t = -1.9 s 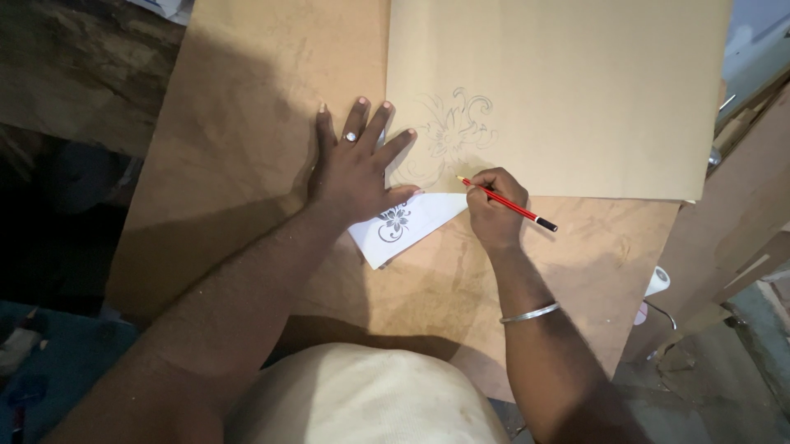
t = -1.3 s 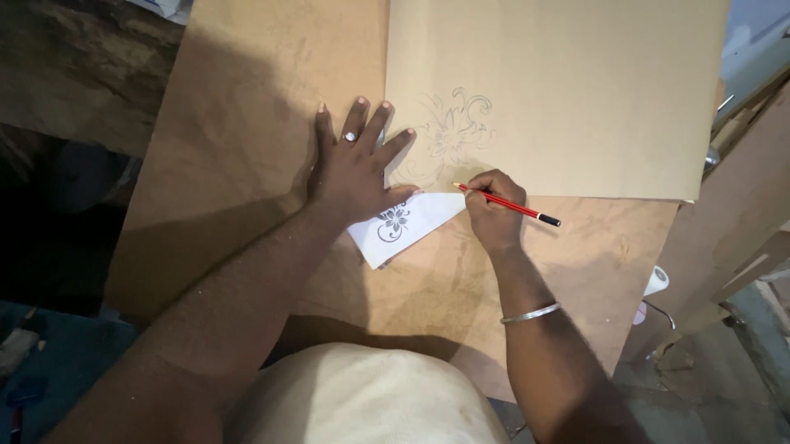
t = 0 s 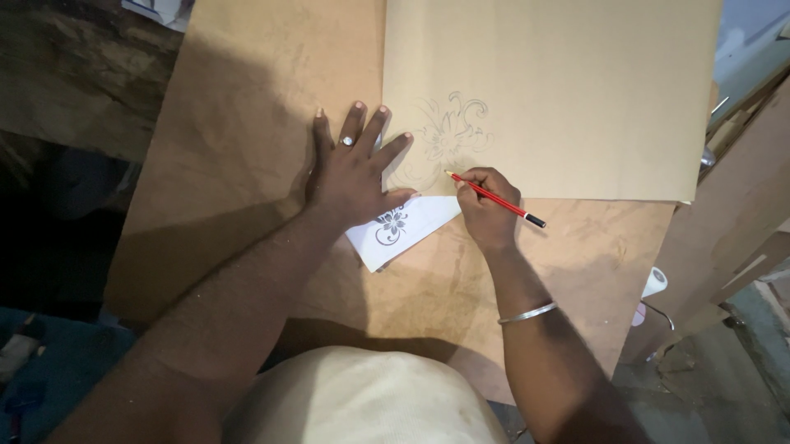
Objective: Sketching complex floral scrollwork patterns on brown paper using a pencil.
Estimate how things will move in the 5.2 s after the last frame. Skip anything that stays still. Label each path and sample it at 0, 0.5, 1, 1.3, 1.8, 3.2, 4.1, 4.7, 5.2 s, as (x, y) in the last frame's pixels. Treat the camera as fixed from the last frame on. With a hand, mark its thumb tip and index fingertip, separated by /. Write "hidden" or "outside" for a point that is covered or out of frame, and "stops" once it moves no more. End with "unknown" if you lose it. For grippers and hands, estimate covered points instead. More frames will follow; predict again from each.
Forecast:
red pencil with black end: (495, 199) (501, 204) (503, 202) (500, 199) (494, 197) (508, 200) (488, 221) stops
white paper with black floral print: (391, 226) (391, 226) (391, 226) (391, 226) (391, 226) (391, 226) (388, 220) (384, 217) (376, 217)
left hand: (412, 198)/(405, 134) (411, 197)/(404, 135) (411, 196)/(404, 134) (411, 198)/(402, 134) (410, 196)/(403, 132) (408, 194)/(401, 131) (406, 192)/(400, 133) (396, 196)/(398, 139) (386, 201)/(399, 154)
right hand: (463, 181)/(465, 178) (468, 190)/(467, 188) (465, 194)/(465, 193) (466, 182)/(467, 181) (461, 179)/(463, 177) (473, 186)/(473, 183) (466, 208)/(481, 183) stops

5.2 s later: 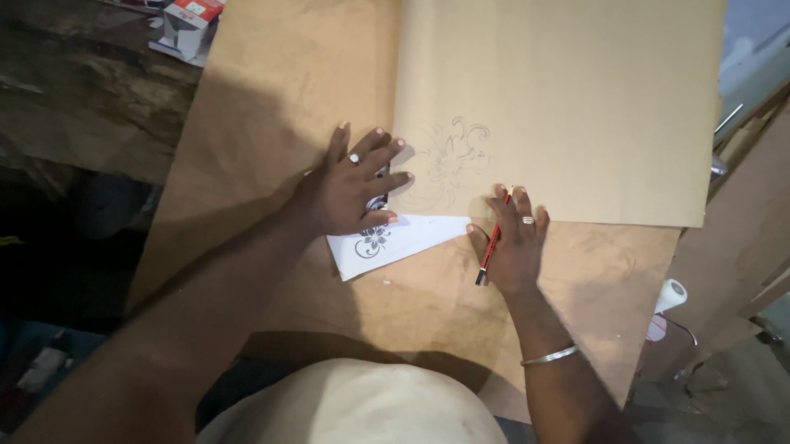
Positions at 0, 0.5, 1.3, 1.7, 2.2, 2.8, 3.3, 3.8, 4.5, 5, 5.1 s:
red pencil with black end: (492, 239) (488, 240) (488, 238) (488, 238) (483, 244) (482, 240) (476, 248) (494, 222) (498, 162) (505, 161) (506, 162)
white paper with black floral print: (381, 238) (380, 239) (382, 236) (384, 235) (376, 222) stops
left hand: (394, 223)/(405, 177) (398, 223)/(410, 173) (390, 191)/(392, 165) (389, 192)/(390, 166) (387, 187)/(389, 164) (384, 183)/(385, 166) (386, 181)/(388, 161) stops
right hand: (469, 227)/(491, 201) (462, 232)/(486, 203) (468, 227)/(483, 204) (466, 227)/(481, 203) (463, 230)/(478, 207) (462, 227)/(477, 203) (461, 232)/(475, 208) (476, 196)/(478, 173) (463, 154)/(459, 150) (468, 154)/(466, 149) (470, 155)/(467, 150)

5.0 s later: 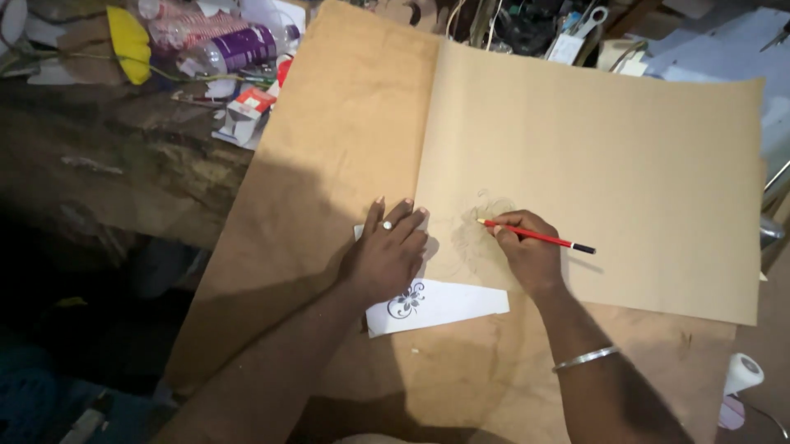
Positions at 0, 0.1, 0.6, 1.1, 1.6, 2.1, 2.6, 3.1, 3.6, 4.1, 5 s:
red pencil with black end: (536, 236) (537, 237) (538, 239) (529, 246) (525, 240) stops

